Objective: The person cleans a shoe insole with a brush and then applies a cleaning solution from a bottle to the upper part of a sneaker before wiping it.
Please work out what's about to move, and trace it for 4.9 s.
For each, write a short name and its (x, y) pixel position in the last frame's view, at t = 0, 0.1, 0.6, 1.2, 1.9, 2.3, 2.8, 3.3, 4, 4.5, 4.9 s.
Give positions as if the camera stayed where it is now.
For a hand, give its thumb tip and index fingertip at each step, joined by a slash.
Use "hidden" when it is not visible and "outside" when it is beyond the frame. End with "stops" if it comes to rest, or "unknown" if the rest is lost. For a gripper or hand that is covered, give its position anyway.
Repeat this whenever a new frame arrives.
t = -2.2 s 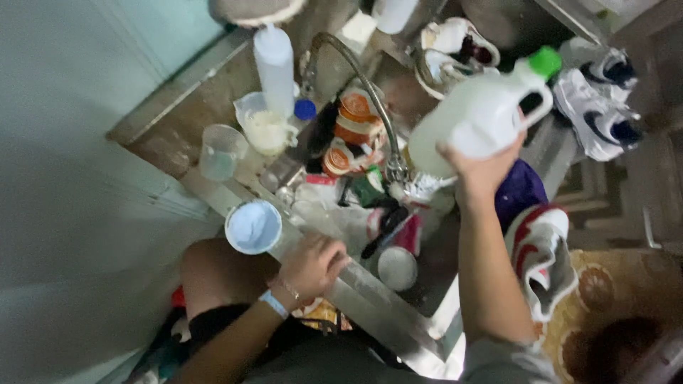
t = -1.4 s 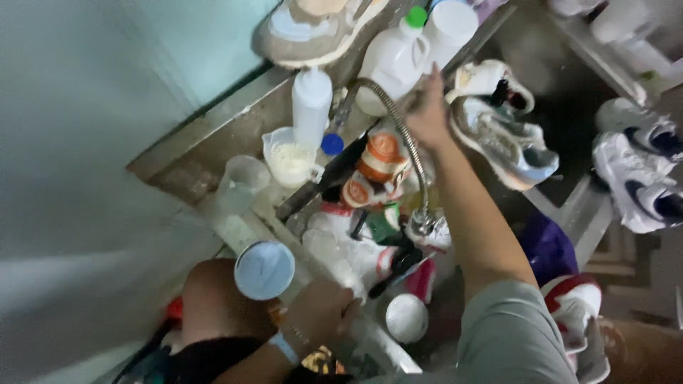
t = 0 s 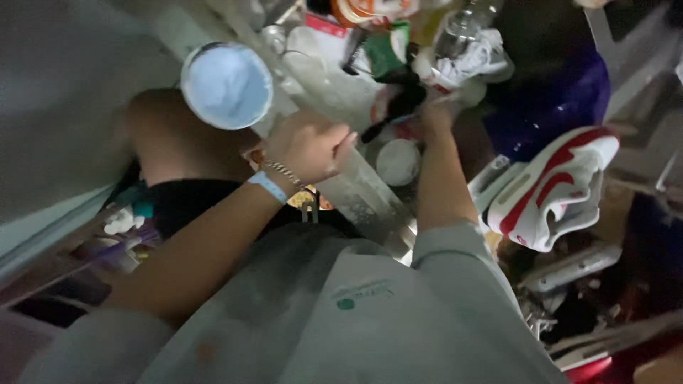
blue and white toothbrush: (431, 113) (432, 113) (434, 134) (234, 100) (172, 108) outside hidden hidden hidden hidden hidden
tub of light blue paste: (227, 86) (227, 86) (227, 86) (223, 95) (180, 59) (185, 55) stops
left hand: (356, 133)/(329, 144) (352, 138)/(334, 149) (278, 146)/(212, 142) (252, 127)/(150, 75) (222, 88)/(107, 38) (282, 148)/(245, 132) (335, 117)/(316, 121) (334, 113)/(310, 125) (334, 112)/(313, 123) (333, 113)/(311, 126) (331, 111)/(310, 121)
right hand: (431, 109)/(434, 102) (426, 127)/(424, 115) (430, 152)/(432, 133) (323, 109)/(322, 114) (250, 77)/(280, 121) outside/(372, 1) unknown

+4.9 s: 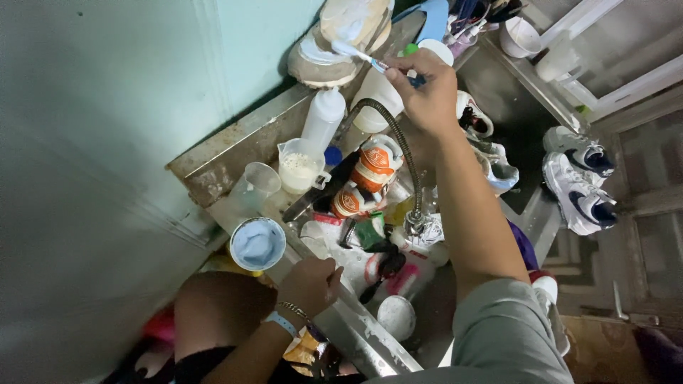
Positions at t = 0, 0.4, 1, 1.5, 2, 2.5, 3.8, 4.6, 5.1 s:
blue and white toothbrush: (374, 62) (395, 65) (393, 20) (380, 5) (375, 48) (406, 48) hidden (331, 245) (331, 245)
right hand: (387, 68)/(389, 64) (407, 67)/(405, 62) (403, 26)/(402, 16) (392, 13)/(391, 1) (395, 57)/(398, 50) (428, 63)/(430, 52) (386, 281)/(383, 273) (448, 349)/(449, 331) outside

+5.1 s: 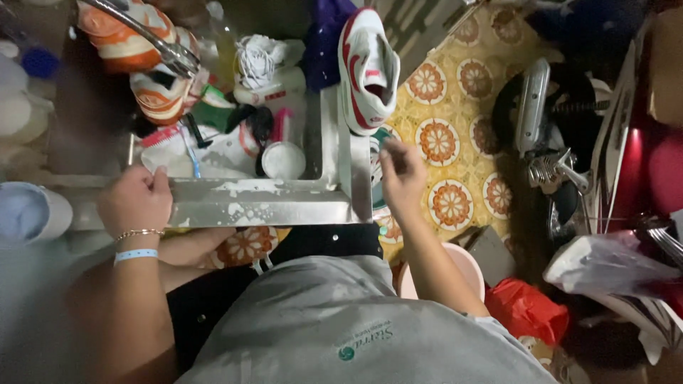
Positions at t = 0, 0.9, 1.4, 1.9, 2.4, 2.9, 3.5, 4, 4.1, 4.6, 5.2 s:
red and white sneaker: (368, 70) (368, 58) (368, 46) (351, 20) stops
orange and white sneaker: (165, 94) (165, 94) (165, 94) (165, 94) (165, 94) (165, 94) (165, 94) (157, 97) (159, 93) (193, 125) (208, 123)
left hand: (162, 169)/(153, 194) (154, 167)/(148, 192) (152, 168)/(148, 193) (153, 167)/(143, 191) (139, 163)/(135, 187) (146, 160)/(142, 188) (148, 167)/(137, 190) (144, 165)/(134, 188) (144, 166)/(133, 190) (148, 164)/(141, 188) (198, 136)/(173, 129)
right hand: (382, 153)/(383, 145) (356, 99)/(381, 73) (342, 70)/(393, 30) (311, 149)/(311, 132) (111, 123)/(82, 72) (32, 59)/(17, 31) (220, 91)/(217, 80) (146, 107)/(157, 92) (142, 101)/(156, 86) (204, 129)/(206, 109) (231, 159)/(228, 138)

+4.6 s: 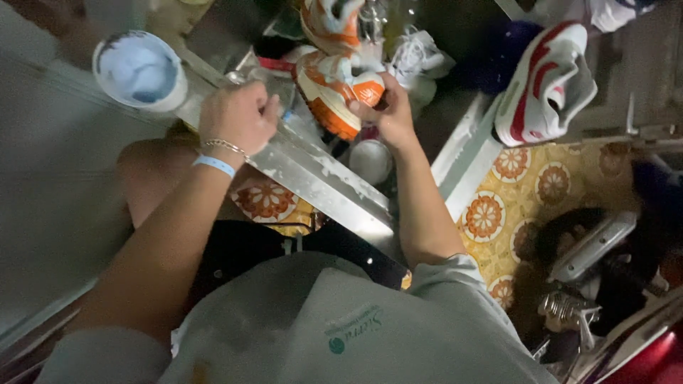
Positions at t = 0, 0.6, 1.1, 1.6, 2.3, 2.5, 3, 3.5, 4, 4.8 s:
orange and white sneaker: (339, 90) (362, 103) (353, 92) (385, 114) (389, 115) (383, 114) (389, 112) (386, 105) (387, 106) (393, 104)
left hand: (276, 98)/(257, 117) (346, 109)/(322, 83) (368, 73)/(359, 77) (399, 91)/(370, 91) (362, 57)/(351, 66) (381, 80)/(364, 64) (367, 38)/(348, 59) (376, 83)/(369, 40) (383, 62)/(373, 48) (392, 65)/(367, 55)
right hand: (350, 102)/(362, 83) (361, 151)/(371, 130) (355, 155)/(367, 136) (403, 148)/(398, 120) (415, 139)/(405, 109) (409, 138)/(396, 99) (415, 137)/(399, 97) (410, 131)/(402, 85) (411, 135)/(404, 96) (415, 123)/(409, 90)

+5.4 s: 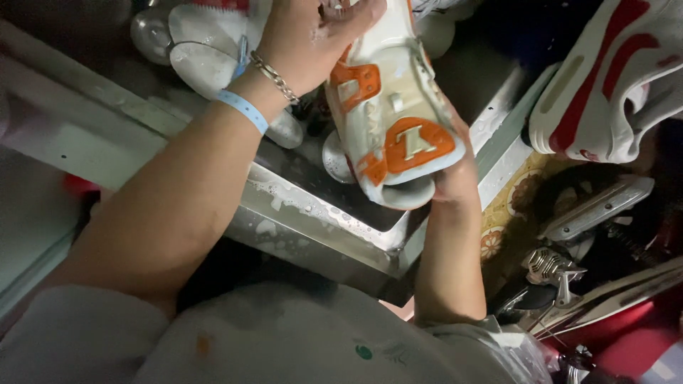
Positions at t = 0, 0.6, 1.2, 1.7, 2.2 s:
orange and white sneaker: (392, 105) (372, 69) (341, 58) (328, 54) (362, 56)
left hand: (378, 5)/(357, 10) outside (330, 2)/(329, 7) outside/(319, 1) (349, 38)/outside
right hand: (404, 131)/(416, 79) (395, 60)/(405, 34) (382, 56)/(384, 44) (352, 25)/(368, 74) (363, 42)/(369, 50)

